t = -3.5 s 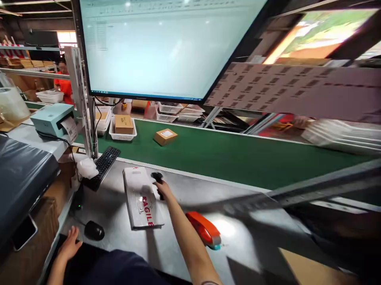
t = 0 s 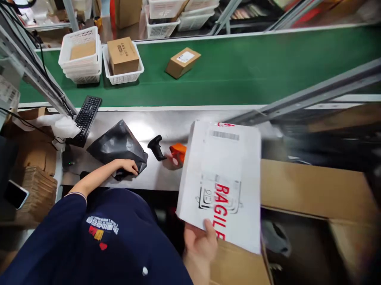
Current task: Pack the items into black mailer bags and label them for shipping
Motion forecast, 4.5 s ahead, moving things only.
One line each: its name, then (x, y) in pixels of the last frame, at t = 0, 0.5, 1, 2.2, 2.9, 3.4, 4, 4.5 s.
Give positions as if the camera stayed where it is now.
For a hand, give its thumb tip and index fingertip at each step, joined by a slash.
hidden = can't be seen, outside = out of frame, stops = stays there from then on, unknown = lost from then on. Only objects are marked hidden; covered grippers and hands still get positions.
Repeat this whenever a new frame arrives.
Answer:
flat white box with FRAGILE tape: (221, 182) (176, 172) (120, 139) (118, 141) (139, 150) (145, 193) (140, 169) (140, 156)
small black mailer bag: (118, 148) (120, 143) (103, 140) (106, 146) (109, 139) (118, 133) (111, 133) (135, 144)
left hand: (137, 174)/(137, 172) (117, 135)/(115, 126) (100, 158)/(97, 155) (104, 168)/(101, 169) (111, 162)/(113, 160) (115, 148)/(118, 149) (127, 148)/(127, 142) (134, 169)/(138, 165)
right hand: (203, 215)/(209, 205) (170, 205)/(176, 197) (124, 159)/(123, 156) (122, 161)/(121, 164) (153, 175)/(157, 169) (162, 220)/(165, 213) (146, 187)/(149, 183) (135, 167)/(139, 166)

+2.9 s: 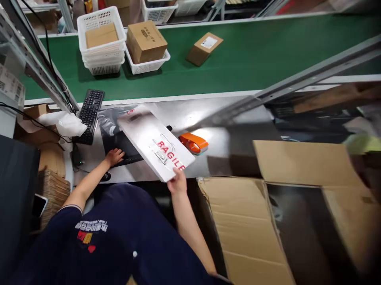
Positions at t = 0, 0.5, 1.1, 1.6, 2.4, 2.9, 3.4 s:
flat white box with FRAGILE tape: (155, 142) (162, 184) (154, 161) (153, 148) hidden hidden hidden
small black mailer bag: (117, 135) (128, 127) (122, 128) (147, 137) (143, 129) (144, 128) (136, 129)
left hand: (122, 158)/(124, 155) (127, 143)/(128, 144) (139, 141)/(138, 136) (149, 162)/(153, 158) (124, 156)/(117, 149) unknown
right hand: (172, 166)/(173, 160) (184, 209)/(184, 201) (164, 179)/(165, 174) (150, 160)/(153, 158) (140, 154)/(140, 155) (141, 150)/(141, 151) (140, 150)/(141, 150)

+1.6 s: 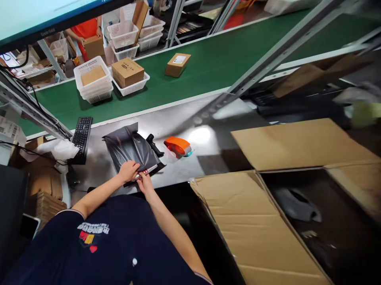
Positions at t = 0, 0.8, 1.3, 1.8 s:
small black mailer bag: (131, 150) (129, 143) (129, 142) (122, 144)
left hand: (137, 172)/(140, 168) (115, 171)/(108, 165) unknown
right hand: (137, 171)/(140, 169) (131, 167)/(130, 167) (130, 163)/(130, 164) (129, 163)/(130, 163)

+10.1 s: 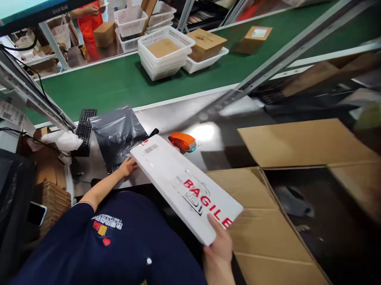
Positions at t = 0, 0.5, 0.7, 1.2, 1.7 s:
flat white box with FRAGILE tape: (182, 186) (164, 193) (156, 191) (147, 173) (141, 166)
large black mailer bag: (119, 137) (119, 133) (119, 134) (119, 131) (120, 127)
left hand: (134, 168)/(139, 165) (122, 158)/(123, 159) (120, 153)/(122, 154) (114, 156)/(109, 152) (116, 153)/(114, 151)
right hand: (204, 211)/(205, 205) (185, 212)/(187, 209) (176, 204)/(178, 201) (164, 184)/(166, 182) (157, 182)/(158, 180)

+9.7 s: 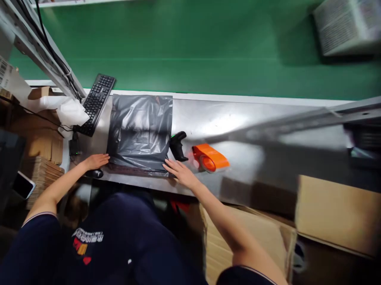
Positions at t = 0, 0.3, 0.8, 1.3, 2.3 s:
large black mailer bag: (141, 135) (139, 134) (140, 134) (141, 133) (143, 145)
left hand: (103, 163)/(109, 163) (105, 163)/(108, 163) (110, 164)/(114, 164) (105, 165)/(113, 164) (109, 184)/(118, 179)
right hand: (174, 175)/(162, 165) (172, 175)/(162, 164) (172, 169)/(167, 159) (173, 174)/(165, 162) (181, 187)/(171, 177)

